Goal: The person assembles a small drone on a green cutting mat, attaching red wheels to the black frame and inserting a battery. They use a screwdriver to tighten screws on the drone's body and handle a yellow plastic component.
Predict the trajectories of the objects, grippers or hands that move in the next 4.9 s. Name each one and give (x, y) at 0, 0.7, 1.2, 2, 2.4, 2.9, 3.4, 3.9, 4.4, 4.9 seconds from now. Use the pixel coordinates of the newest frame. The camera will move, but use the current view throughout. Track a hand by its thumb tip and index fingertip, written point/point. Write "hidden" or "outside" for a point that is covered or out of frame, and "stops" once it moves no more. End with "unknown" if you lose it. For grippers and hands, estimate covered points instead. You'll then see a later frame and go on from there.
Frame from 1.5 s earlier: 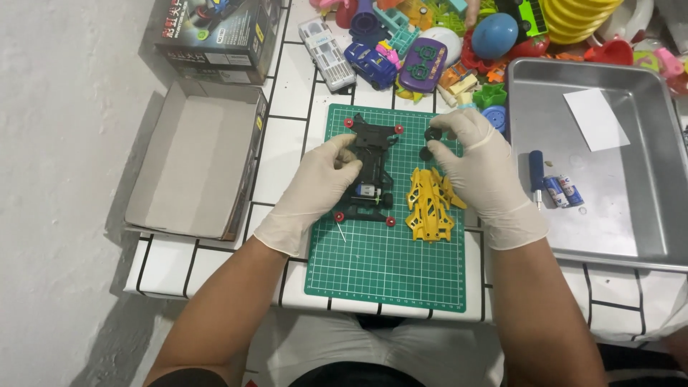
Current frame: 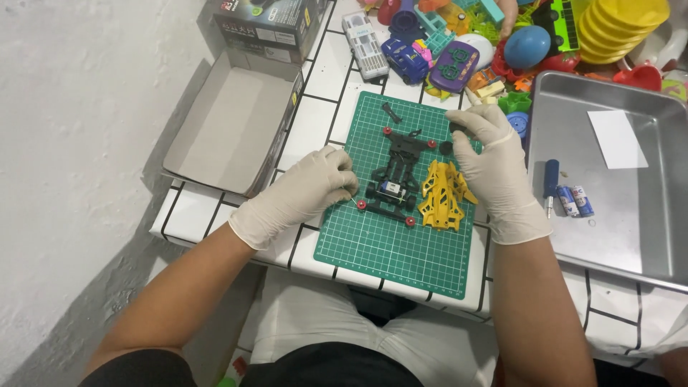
thin metal axle: (354, 200) (393, 119) (406, 137) (405, 132) (407, 133) (411, 139) (411, 142) (410, 142) (421, 123) (417, 128)
small black wheel: (456, 127) (443, 127) (425, 133) (424, 133) (424, 133) (426, 135) (426, 138) (426, 139) (436, 120) (428, 128)
left hand: (348, 195)/(349, 192) (382, 117)/(386, 115) (385, 123)/(393, 132) (386, 117)/(390, 125) (390, 116)/(390, 128) (395, 115)/(386, 130) (397, 123)/(392, 136) (398, 125)/(398, 134) (409, 121)/(412, 114) (398, 115)/(406, 104)
right hand: (457, 132)/(448, 114) (443, 137)/(434, 113) (425, 139)/(423, 118) (423, 139)/(422, 119) (424, 136)/(419, 120) (424, 136)/(418, 124) (426, 140)/(422, 126) (426, 139)/(422, 128) (437, 123)/(434, 104) (433, 129)/(424, 117)

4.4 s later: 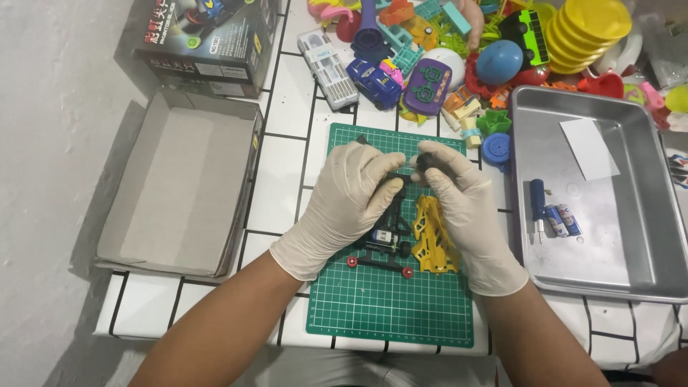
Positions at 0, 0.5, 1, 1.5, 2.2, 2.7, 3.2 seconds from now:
thin metal axle: (407, 164) (404, 174) (401, 169) (402, 177) (405, 188) (410, 182) hidden
small black wheel: (426, 162) (418, 173) (400, 184) (383, 183) (384, 184) (395, 180) hidden
left hand: (401, 176)/(404, 168) (394, 181)/(402, 169) (408, 184)/(409, 158) (399, 178)/(402, 163) (409, 196)/(406, 174) (407, 189)/(413, 167) (424, 206)/(424, 185)
right hand: (427, 167)/(421, 144) (425, 176)/(412, 159) (408, 183)/(396, 178) (415, 186)/(425, 156) (414, 196)/(410, 193) (418, 177)/(406, 174) (416, 197)/(405, 186)

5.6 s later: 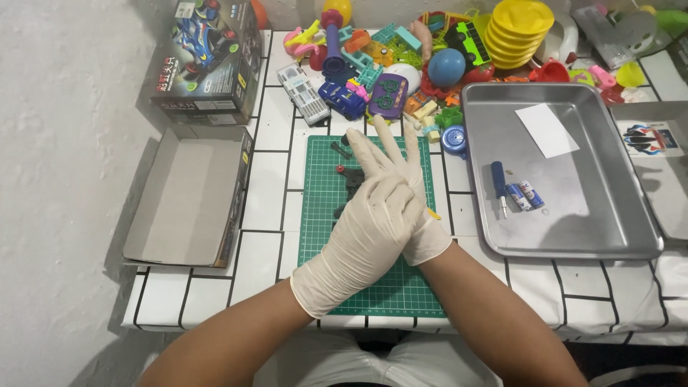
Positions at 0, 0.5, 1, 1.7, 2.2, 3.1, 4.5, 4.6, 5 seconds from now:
left hand: (363, 175)/(354, 131) (407, 231)/(399, 209) (404, 200)/(396, 197) (400, 203)/(392, 198) (396, 198)/(391, 197) (419, 241)/(429, 245) (352, 146)/(352, 126) (329, 138)/(338, 128) (328, 174)/(328, 176)
right hand: (379, 156)/(363, 135) (385, 152)/(367, 120) (383, 164)/(363, 124) (384, 173)/(359, 144) (373, 181)/(353, 151) (388, 163)/(350, 125) (363, 162)/(351, 138) (369, 161)/(349, 136) (476, 137)/(378, 107)

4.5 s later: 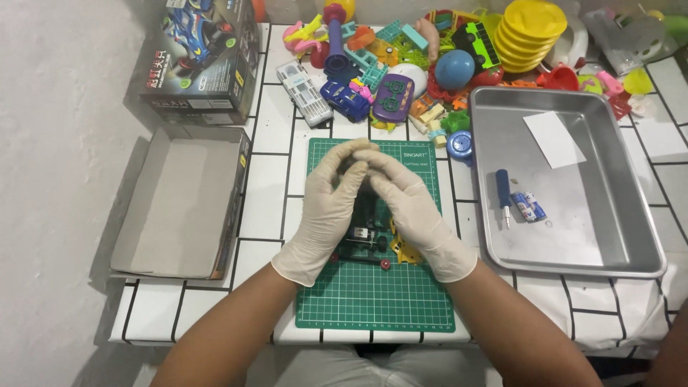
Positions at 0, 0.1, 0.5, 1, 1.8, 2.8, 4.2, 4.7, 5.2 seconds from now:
left hand: (364, 158)/(363, 135) (339, 149)/(349, 138) (333, 182)/(332, 184) (369, 186)/(362, 178) (388, 210)/(385, 210) (410, 203)/(392, 196) (404, 215)/(405, 212) (412, 229)/(432, 222) (403, 226)/(413, 215)
right hand: (373, 174)/(360, 148) (381, 174)/(359, 146) (503, 156)/(392, 117) (371, 183)/(430, 109) (342, 204)/(380, 129) (451, 158)/(373, 124) (429, 161)/(389, 118) (441, 150)/(414, 111) (476, 145)/(401, 111)

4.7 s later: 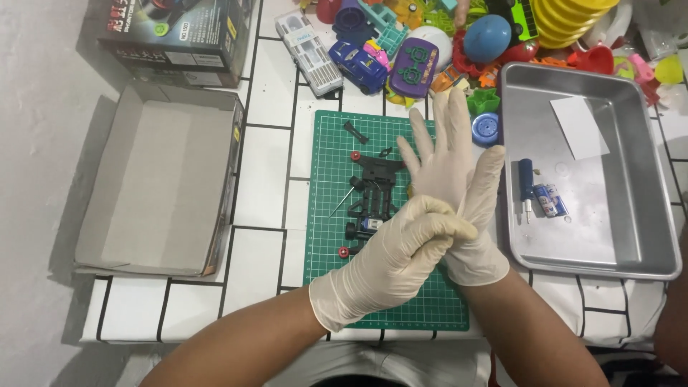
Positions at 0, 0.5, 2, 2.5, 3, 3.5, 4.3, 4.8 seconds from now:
thin metal axle: (343, 200) (343, 200) (356, 166) (381, 165) (403, 165) (421, 164) (408, 165) (400, 166)
small black wheel: (356, 182) (356, 182) (355, 170) (377, 177) (447, 150) (434, 159) (417, 165) (409, 167)
left hand: (448, 235)/(473, 229) (434, 229)/(452, 220) (362, 170)/(370, 151) (386, 181)/(396, 160) (372, 181)/(377, 139) (365, 179)/(382, 141) (363, 172)/(381, 125) (364, 170)/(382, 124)
right hand: (501, 147)/(453, 90) (537, 141)/(436, 88) (399, 184)/(429, 219) (390, 189)/(390, 155) (445, 155)/(433, 137) (433, 163)/(422, 148) (420, 168)/(412, 152) (406, 171)/(403, 156)

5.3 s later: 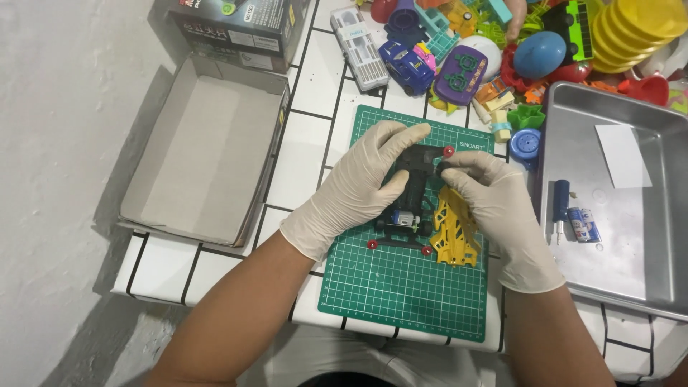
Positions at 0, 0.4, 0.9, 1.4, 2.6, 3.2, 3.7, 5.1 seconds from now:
black toy car chassis with red rollers: (410, 197) (410, 197) (410, 197) (412, 195) (519, 154) (482, 158) (446, 167) (442, 172)
thin metal axle: (436, 168) hidden hidden hidden hidden hidden (431, 137) hidden
small black wheel: (444, 169) (444, 169) (443, 172) (444, 169) (567, 134) (524, 139) (486, 139) (480, 146)
left hand: (402, 166)/(429, 121) (403, 166)/(431, 122) (405, 166)/(431, 121) (405, 165)/(429, 120) (454, 177)/(465, 157) (419, 136)/(426, 115) (423, 133)/(421, 106) (429, 147)/(423, 122)
right hand: (442, 172)/(443, 159) (442, 172)/(443, 160) (441, 173)/(443, 163) (443, 173)/(447, 165) (547, 132)/(561, 133) (509, 138)/(525, 138) (462, 146)/(482, 143) (467, 158)/(482, 151)

